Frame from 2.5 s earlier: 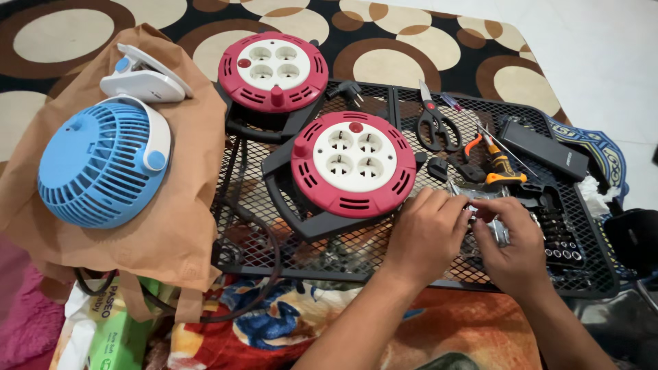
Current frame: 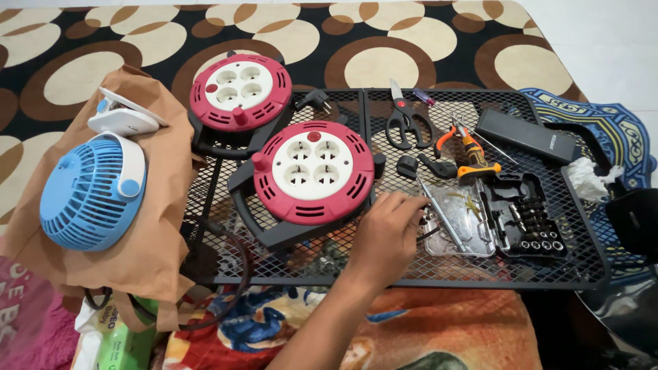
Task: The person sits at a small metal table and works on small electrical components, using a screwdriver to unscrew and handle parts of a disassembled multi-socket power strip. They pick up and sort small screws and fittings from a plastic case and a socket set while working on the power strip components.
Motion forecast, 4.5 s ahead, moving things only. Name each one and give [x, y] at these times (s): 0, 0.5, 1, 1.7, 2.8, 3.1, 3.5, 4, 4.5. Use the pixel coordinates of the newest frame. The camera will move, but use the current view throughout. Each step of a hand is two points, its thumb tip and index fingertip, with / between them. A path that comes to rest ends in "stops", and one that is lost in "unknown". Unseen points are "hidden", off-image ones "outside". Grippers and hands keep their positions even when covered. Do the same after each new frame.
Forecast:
left hand: [421, 213]/[426, 202] [419, 212]/[424, 200] [416, 206]/[422, 194] [415, 201]/[421, 189] [421, 215]/[427, 194] [420, 213]/[421, 194] [418, 209]/[422, 196] [422, 204]/[418, 193] [430, 215]/[420, 195]

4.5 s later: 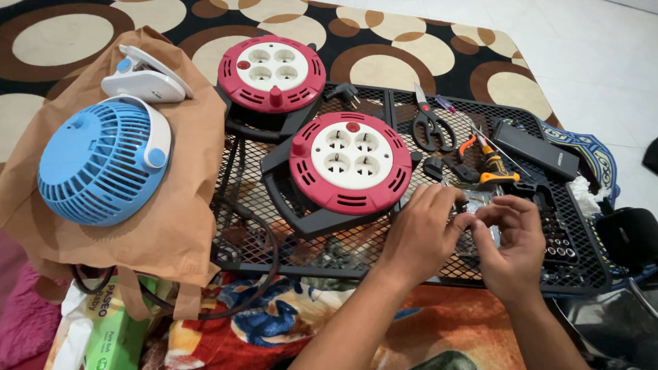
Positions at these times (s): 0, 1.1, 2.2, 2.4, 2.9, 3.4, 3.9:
left hand: [470, 215]/[459, 196] [447, 218]/[465, 201] [462, 207]/[463, 202] [465, 207]/[461, 207] [454, 202]/[456, 198] [453, 203]/[458, 196] [464, 218]/[467, 200]
right hand: [476, 223]/[492, 201] [479, 209]/[474, 212] [475, 219]/[479, 214] [476, 221]/[479, 216] [472, 222]/[475, 218] [471, 223]/[471, 214] [475, 222]/[477, 216]

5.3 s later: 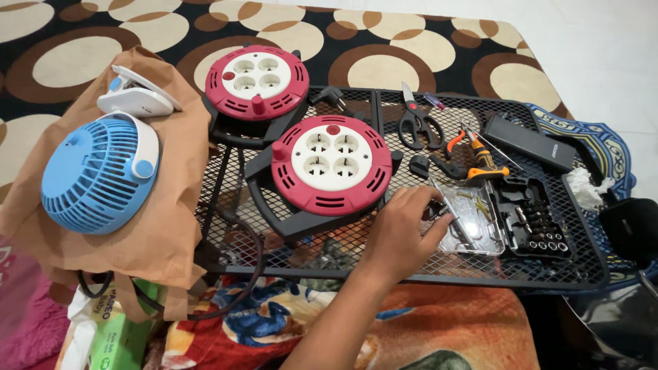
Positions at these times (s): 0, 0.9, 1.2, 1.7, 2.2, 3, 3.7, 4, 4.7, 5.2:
small black plug piece with wires: [434, 210] [434, 203] [434, 207] [443, 208] [440, 208] [448, 212] stops
left hand: [449, 219]/[438, 198] [443, 208]/[435, 191] [441, 211]/[433, 195] [445, 216]/[445, 195] [444, 215]/[444, 193] [438, 223]/[450, 201] [453, 221]/[451, 197] [455, 218]/[447, 196] [451, 216]/[451, 194] [443, 216]/[453, 195]
right hand: [432, 330]/[433, 316] [460, 221]/[468, 201] [453, 221]/[454, 211] [458, 215]/[458, 215] [471, 214]/[467, 216] [463, 216]/[461, 216] [473, 211]/[472, 213] [473, 215]/[472, 218] [465, 218]/[461, 215] [475, 216]/[472, 220]

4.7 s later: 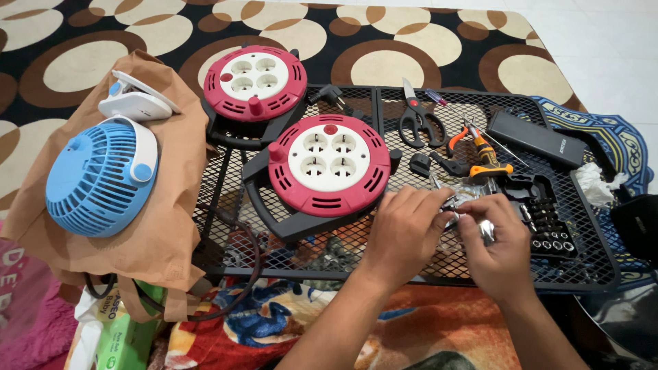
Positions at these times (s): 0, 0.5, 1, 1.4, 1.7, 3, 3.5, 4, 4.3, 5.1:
small black plug piece with wires: [449, 207] [449, 210] [455, 194] [460, 195] [462, 198] [450, 207] [452, 211] [452, 212] [446, 210] [443, 209]
slim silver screwdriver: [452, 212] [452, 212] hidden hidden hidden [513, 220] [504, 220] [507, 222] [498, 219] [482, 213]
left hand: [451, 215]/[451, 192] [443, 215]/[453, 193] [448, 205]/[446, 182] [455, 207]/[452, 182] [460, 210]/[454, 185] [445, 218]/[455, 192] [445, 221]/[456, 196] [447, 222]/[457, 195] [439, 220]/[454, 191] [434, 217]/[447, 193]
right hand: [468, 216]/[463, 212] [478, 213]/[475, 218] [473, 202]/[469, 202] [479, 200]/[473, 203] [482, 208]/[477, 208] [553, 228]/[544, 240] [532, 223]/[525, 237] [533, 229]/[534, 232] [518, 221]/[515, 235] [493, 223]/[500, 206]

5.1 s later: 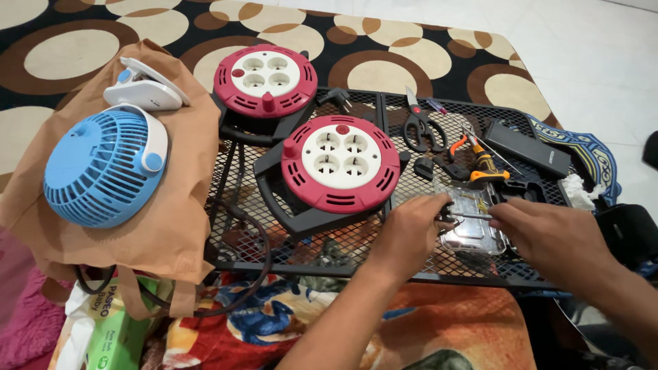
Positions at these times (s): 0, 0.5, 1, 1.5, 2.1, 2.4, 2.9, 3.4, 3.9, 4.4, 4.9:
slim silver screwdriver: [485, 217] [492, 220] [492, 218] [489, 214] [473, 198] [464, 212] stops
left hand: [436, 221]/[449, 199] [460, 225]/[457, 196] [468, 219]/[463, 199] [469, 211]/[462, 204] [455, 216]/[452, 188] [445, 217]/[446, 193] [440, 219]/[438, 194] [445, 221]/[445, 195] [439, 223]/[452, 194] [446, 212]/[444, 194] [447, 218]/[445, 195]
right hand: [488, 229]/[494, 214] [500, 220]/[504, 220] [508, 227]/[500, 212] [518, 225]/[503, 206] [479, 212]/[481, 189] [456, 211]/[460, 192] [464, 216]/[467, 207] [455, 223]/[457, 207] [459, 218]/[463, 214] stops

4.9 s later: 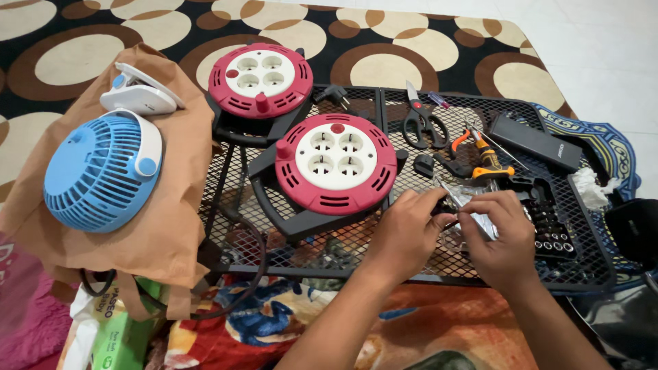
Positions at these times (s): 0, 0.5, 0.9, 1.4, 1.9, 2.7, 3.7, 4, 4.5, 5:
small black plug piece with wires: [446, 208] [458, 213] [464, 205] [460, 202] [459, 201] [450, 201] [453, 206] [457, 204] [453, 214] [455, 213]
slim silver screwdriver: [464, 210] [464, 210] [464, 210] [464, 210] [464, 210] [464, 210] [464, 210] [464, 210] [471, 207] [525, 197]
left hand: [450, 216]/[448, 192] [450, 222]/[464, 200] [468, 217]/[457, 193] [462, 211]/[457, 188] [459, 211]/[454, 189] [450, 207]/[449, 186] [450, 217]/[452, 194] [447, 218]/[460, 189] [446, 225]/[457, 203] [451, 225]/[461, 200]
right hand: [462, 213]/[467, 209] [481, 203]/[486, 203] [487, 209]/[491, 207] [492, 203]/[501, 202] [474, 216]/[481, 203] [488, 200]/[492, 196] [470, 213]/[474, 208] [480, 208]/[479, 199] [472, 207]/[476, 195] [537, 212]/[520, 204]

